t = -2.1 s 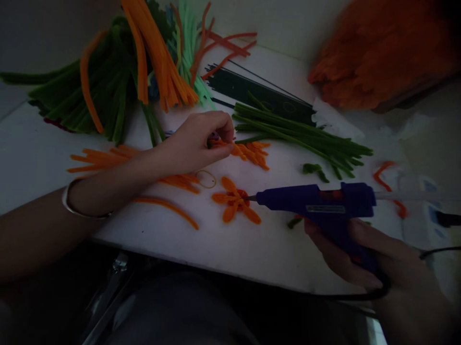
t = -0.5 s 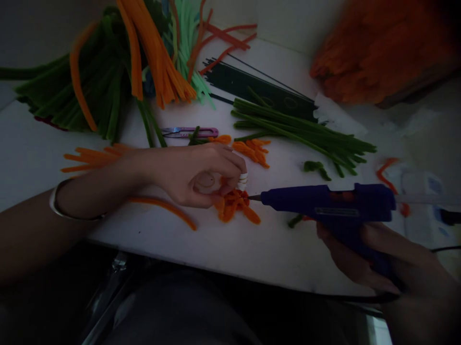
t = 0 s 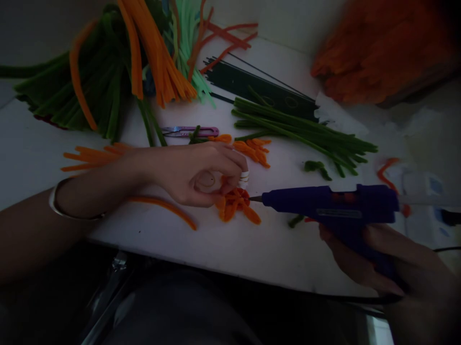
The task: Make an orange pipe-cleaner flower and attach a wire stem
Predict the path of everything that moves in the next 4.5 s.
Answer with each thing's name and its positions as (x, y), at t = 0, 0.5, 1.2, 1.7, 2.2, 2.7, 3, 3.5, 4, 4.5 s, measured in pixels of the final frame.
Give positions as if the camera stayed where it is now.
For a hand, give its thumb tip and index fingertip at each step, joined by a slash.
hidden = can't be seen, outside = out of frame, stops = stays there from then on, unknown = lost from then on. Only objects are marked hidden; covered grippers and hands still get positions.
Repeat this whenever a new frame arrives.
blue hot glue gun: (342, 209) (343, 210) (331, 208) (366, 205) (339, 227) stops
orange pipe-cleaner petal: hidden hidden hidden (240, 185) (245, 184) (244, 182) (263, 178) (249, 182) (246, 184) (245, 185)
left hand: (225, 195)/(224, 202) (225, 194)/(224, 201) (225, 195)/(223, 202) (233, 181)/(234, 183) (247, 179)/(250, 178) (252, 177)/(245, 169) (238, 191)/(240, 172) (236, 203)/(236, 186) (236, 202)/(235, 186) (235, 201)/(231, 185)
right hand: (350, 223)/(325, 232) (351, 224)/(326, 236) (338, 221)/(319, 234) (353, 224)/(357, 209) (375, 226)/(378, 197) (248, 186)/(256, 167) (266, 175)/(268, 172) (250, 181)/(252, 181) (248, 183)/(251, 186) (245, 180)/(245, 183)

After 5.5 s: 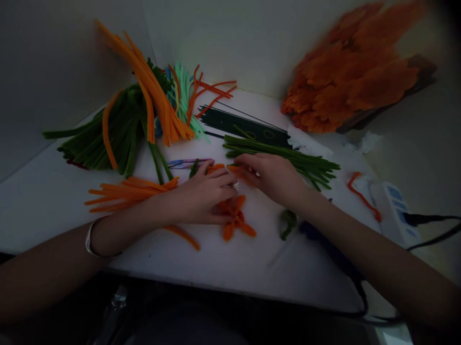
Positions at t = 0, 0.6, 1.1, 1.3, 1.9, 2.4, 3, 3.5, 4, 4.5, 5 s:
orange pipe-cleaner petal: hidden (248, 181) (261, 193) (251, 206) (245, 209) (245, 211) (248, 210) (248, 212) (249, 213) (247, 212) hidden
left hand: (234, 220)/(230, 203) (233, 220)/(227, 204) (234, 225)/(230, 201) (235, 223)/(232, 201) (232, 220)/(229, 203) (232, 219)/(232, 200) (229, 217)/(231, 200) (230, 217)/(228, 199) (230, 215)/(228, 200) (228, 210)/(229, 204) (228, 210)/(226, 211)
right hand: (241, 170)/(236, 167) (256, 192)/(252, 184) (263, 190)/(266, 189) (251, 206)/(257, 203) (242, 209)/(252, 209) (244, 208)/(252, 211) (244, 201)/(243, 201) (238, 201)/(242, 199) (236, 202)/(242, 198) (255, 217)/(247, 219) (248, 218)/(241, 220)

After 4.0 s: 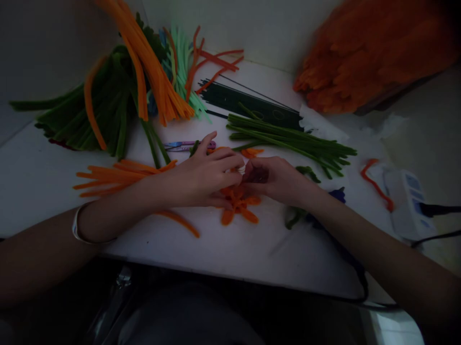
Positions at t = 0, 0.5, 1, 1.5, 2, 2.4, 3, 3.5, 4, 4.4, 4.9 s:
orange pipe-cleaner flower head: (236, 201) (237, 202) (237, 202) (237, 202) (241, 202) (239, 201) (239, 202) (239, 201) (239, 202) (241, 202) (245, 210)
left hand: (232, 202)/(231, 186) (230, 197)/(232, 191) (230, 197)/(228, 198) (230, 196)/(230, 200) (235, 188)/(233, 190) (233, 199)/(231, 199) (231, 202)/(233, 193) (233, 202)/(234, 195) (231, 201)/(227, 203) (232, 200)/(234, 197) (228, 132)/(231, 115)
right hand: (240, 189)/(246, 184) (260, 205)/(251, 207) (252, 206)/(244, 207) (258, 203)/(249, 202) (265, 202)/(258, 202) (258, 205)/(249, 202) (249, 214)/(251, 198) (254, 211)/(250, 202) (252, 206)/(245, 206) (263, 201)/(253, 196) (331, 191)/(332, 197)

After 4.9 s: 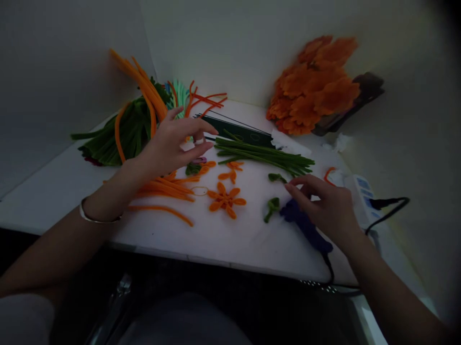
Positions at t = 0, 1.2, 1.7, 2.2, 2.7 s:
blue hot glue gun: (301, 219) (301, 219) (300, 213) (363, 205) (308, 202)
left hand: (211, 148)/(214, 139) (213, 217)/(220, 202) (212, 215)/(225, 208) (210, 217)/(222, 213) (214, 223)/(225, 213)
right hand: (287, 186)/(291, 192) (246, 181)/(241, 172) (295, 219)/(301, 210) (359, 209)/(339, 196) (331, 194)/(290, 203)

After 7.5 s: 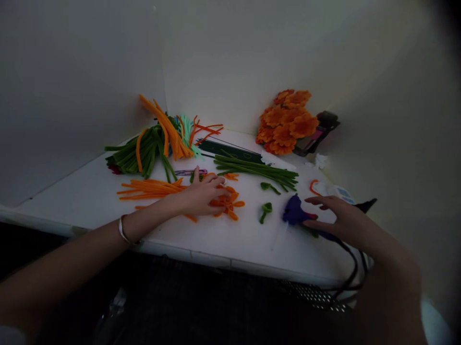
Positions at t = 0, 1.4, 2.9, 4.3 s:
blue hot glue gun: (297, 214) hidden (281, 213) (281, 213)
orange pipe-cleaner flower head: (228, 204) (218, 193) (225, 209) (222, 210)
orange pipe-cleaner petal: hidden (253, 195) (236, 205) (230, 205)
left hand: (223, 208)/(228, 197) (219, 197)/(210, 186) (226, 217)/(217, 199) (223, 216)/(216, 201)
right hand: (303, 216)/(305, 204) (256, 194)/(256, 192) (229, 212)/(243, 214) (232, 215)/(243, 210)

